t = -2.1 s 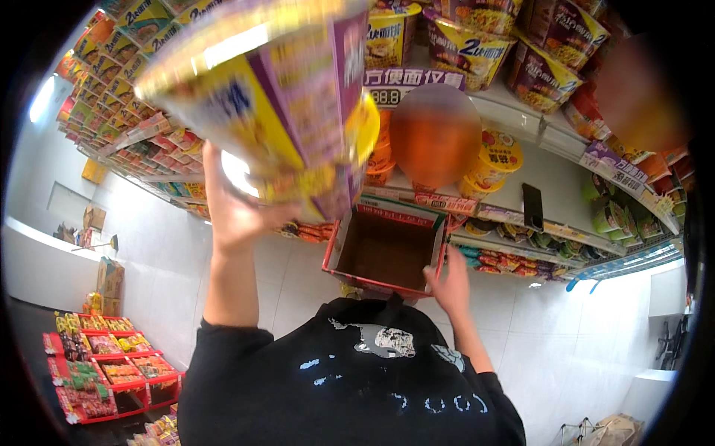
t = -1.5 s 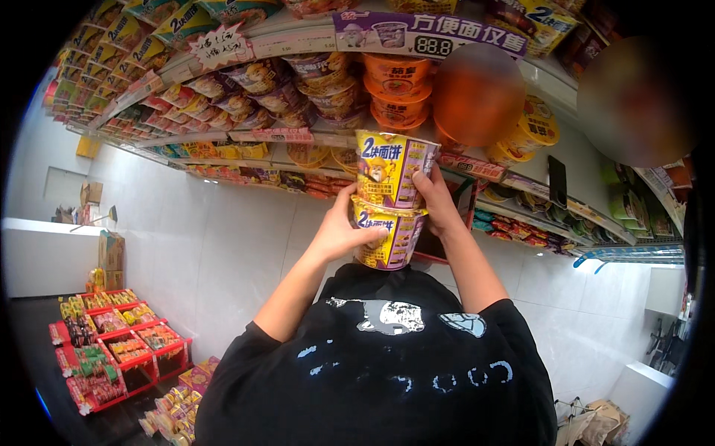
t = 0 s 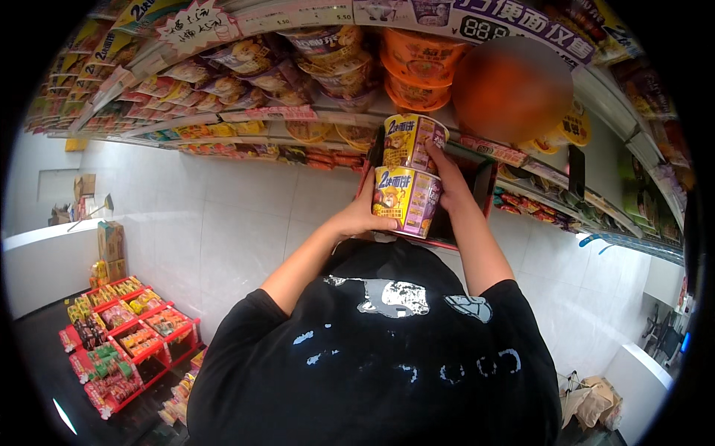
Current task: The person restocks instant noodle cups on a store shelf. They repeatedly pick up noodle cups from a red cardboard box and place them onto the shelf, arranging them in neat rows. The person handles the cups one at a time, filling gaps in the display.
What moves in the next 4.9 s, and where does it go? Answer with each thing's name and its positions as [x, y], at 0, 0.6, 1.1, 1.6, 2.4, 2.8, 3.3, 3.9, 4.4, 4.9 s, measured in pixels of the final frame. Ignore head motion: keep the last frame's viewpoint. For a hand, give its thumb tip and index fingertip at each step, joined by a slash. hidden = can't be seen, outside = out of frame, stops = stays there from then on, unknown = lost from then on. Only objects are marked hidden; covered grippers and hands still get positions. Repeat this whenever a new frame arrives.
stacked pair of purple-yellow noodle cups: [410, 175] [409, 183] [411, 189] [412, 208] [402, 214] [397, 215] [402, 213] [399, 211] [403, 210] [415, 208]
red cardboard box: [447, 198] [433, 191] [433, 200] [434, 212] [431, 222] [426, 224] [422, 228] [424, 226] [426, 225] [435, 208]
left hand: [396, 221]/[372, 168] [381, 200]/[362, 167] [375, 197]/[364, 170] [371, 225]/[370, 186] [370, 232]/[370, 195] [368, 231]/[367, 193] [365, 232]/[364, 194] [369, 226]/[370, 190] [371, 222]/[373, 187] [381, 213]/[373, 179]
right hand: [428, 143]/[419, 147] [428, 155]/[420, 159] [413, 172]/[432, 164] [411, 194]/[427, 184] [389, 220]/[408, 198] [387, 240]/[390, 224] [386, 214]/[404, 210] [386, 211]/[404, 213] [385, 212]/[392, 211] [441, 236]/[452, 214]

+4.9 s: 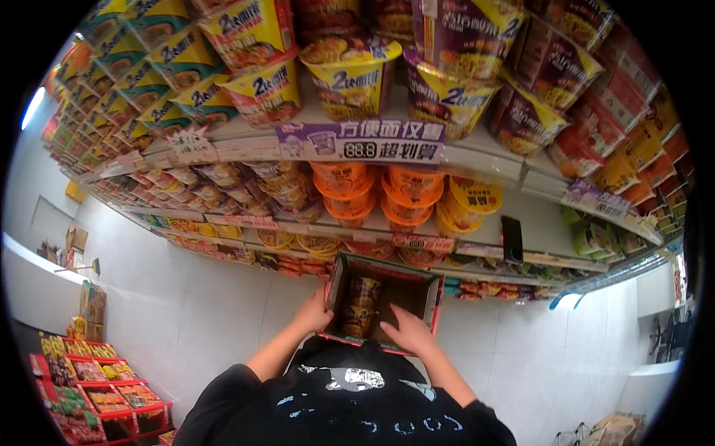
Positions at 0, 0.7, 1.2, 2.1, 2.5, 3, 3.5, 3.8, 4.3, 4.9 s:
stacked pair of purple-yellow noodle cups: [466, 33] [466, 33] outside [416, 282] [439, 322] [440, 323] [436, 318] [421, 313] [414, 318] [409, 323]
red cardboard box: [382, 303] [380, 301] [377, 302] [340, 301] [340, 301] [340, 301] [340, 301] [340, 301] [361, 297] [363, 292]
left hand: [331, 310]/[324, 281] [484, 51]/outside [478, 25]/outside [381, 358]/[364, 275] [397, 363]/[402, 290] [401, 341]/[430, 322] [397, 320]/[430, 317] [357, 302]/[367, 269] [333, 307]/[329, 270] [333, 307]/[330, 270]
right hand: [383, 324]/[393, 305] [385, 334]/[394, 316] [384, 333]/[392, 316] [437, 322]/[445, 271] [491, 315]/[446, 295] [472, 293]/[428, 292] [474, 302]/[432, 292] [438, 297]/[429, 288] [416, 304]/[435, 288] [407, 314]/[435, 296]

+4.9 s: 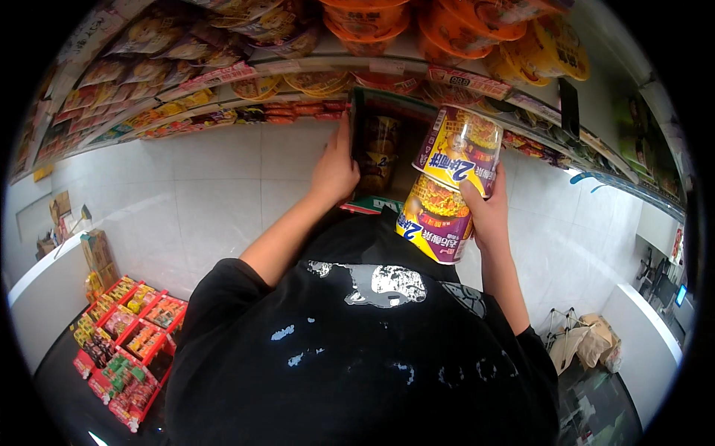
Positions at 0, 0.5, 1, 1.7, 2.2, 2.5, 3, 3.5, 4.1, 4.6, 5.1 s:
stacked pair of purple-yellow noodle cups: [449, 182] [431, 174] [422, 166] [414, 166] [419, 154] stops
stacked pair of purple-yellow noodle cups: hidden hidden hidden hidden hidden hidden hidden hidden [652, 199] [501, 152] [481, 186]
red cardboard box: [413, 156] [426, 164] [425, 162] [420, 166] [419, 159] [420, 159] [421, 156] [424, 152] [420, 167] stops
left hand: [350, 161]/[341, 113] [353, 164]/[346, 115] [351, 165]/[348, 117] [345, 162]/[342, 118] [349, 158]/[342, 112] [347, 154]/[344, 109] [350, 149]/[345, 108] [354, 150]/[350, 107] [396, 173]/[381, 94] [470, 227]/[454, 83] [454, 199]/[493, 220]
right hand: [460, 180]/[487, 155] [436, 166]/[463, 149] [408, 158]/[451, 145] [400, 161]/[407, 153] [405, 171]/[410, 144] unknown

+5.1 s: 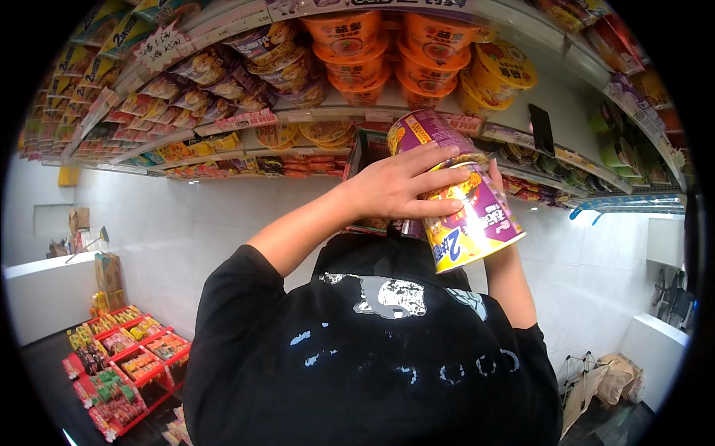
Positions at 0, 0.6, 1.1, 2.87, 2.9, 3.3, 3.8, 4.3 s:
stacked pair of purple-yellow noodle cups: [452, 190] [427, 180] [411, 187] [380, 197] [380, 197] [380, 197] [379, 201] [380, 203]
red cardboard box: [397, 178] [397, 178] [397, 178] [408, 189] stops
left hand: [432, 204]/[460, 206] [394, 201]/[417, 197] [379, 202]/[391, 181] [350, 202]/[346, 171] stops
right hand: [493, 160]/[447, 161] [454, 158]/[425, 168] [437, 174]/[432, 164] [381, 184]/[398, 183] [383, 182]/[397, 181] [390, 178]/[400, 182] [372, 197]/[403, 179] [395, 197]/[399, 193]

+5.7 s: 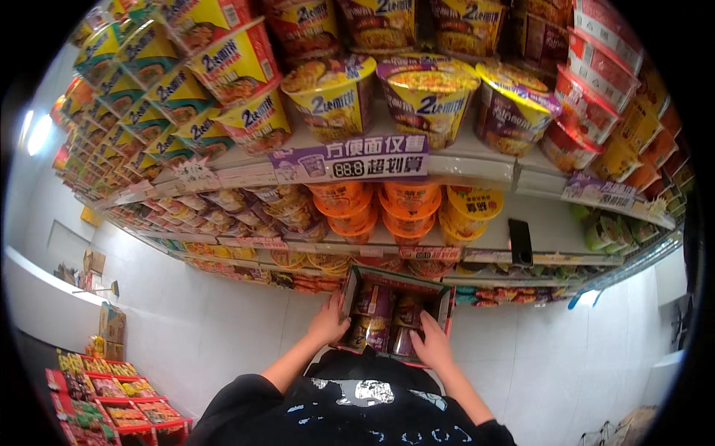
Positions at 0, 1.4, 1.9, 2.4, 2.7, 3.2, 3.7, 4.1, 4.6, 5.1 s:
purple-yellow noodle cup: [332, 97] [391, 35] [390, 34] [357, 12] [356, 96] [354, 255] [420, 294] [424, 297] [420, 301] [421, 307]
purple-yellow noodle cup: [428, 100] [428, 100] [427, 110] [416, 87] [344, 153] [386, 315] [406, 346] [406, 351] [407, 346] [410, 344]
left hand: [347, 316]/[337, 289] [430, 38]/outside [445, 102]/[349, 52] [423, 81]/[338, 41] [310, 124]/[274, 79] [369, 342]/[359, 291] [406, 334]/[397, 308] [406, 338]/[400, 315] [406, 334]/[396, 318] [367, 349]/[371, 332]
right hand: [411, 332]/[419, 314] [414, 345]/[415, 338] [413, 344]/[415, 339] [413, 344]/[414, 339] [411, 346]/[412, 340] [395, 334]/[433, 253] [419, 296]/[429, 290] [422, 300]/[431, 295] [416, 302]/[435, 303] [406, 310]/[441, 305]

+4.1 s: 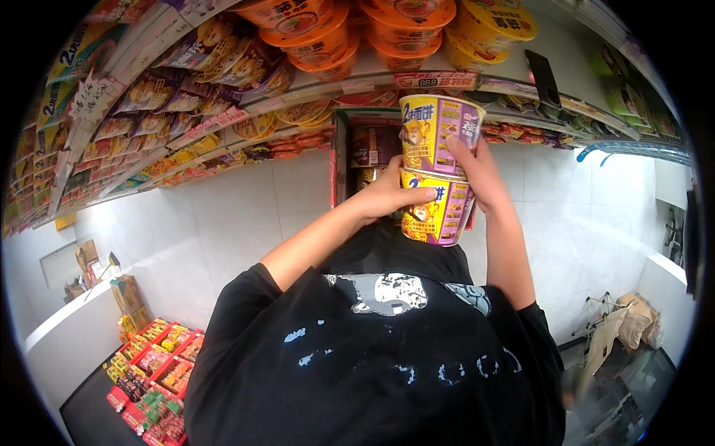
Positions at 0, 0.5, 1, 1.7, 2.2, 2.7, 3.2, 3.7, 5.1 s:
purple-yellow noodle cup: [440, 135] [432, 138] [427, 146] [423, 146] [423, 146] [423, 146] [423, 146] [423, 146] hidden
purple-yellow noodle cup: [436, 207] [431, 198] [426, 191] [428, 193] [428, 193] [428, 193] [428, 193] [428, 193] hidden
left hand: [434, 190]/[414, 159] [428, 185]/[407, 164] [384, 211]/[383, 186] [386, 197]/[383, 176] unknown
right hand: [447, 139]/[451, 131] [432, 141]/[450, 141] [413, 151]/[451, 142] [410, 157]/[431, 127] [419, 195]/[423, 178] [414, 197]/[419, 178] [415, 194]/[418, 177] [430, 192]/[430, 179] [392, 113]/[403, 124]

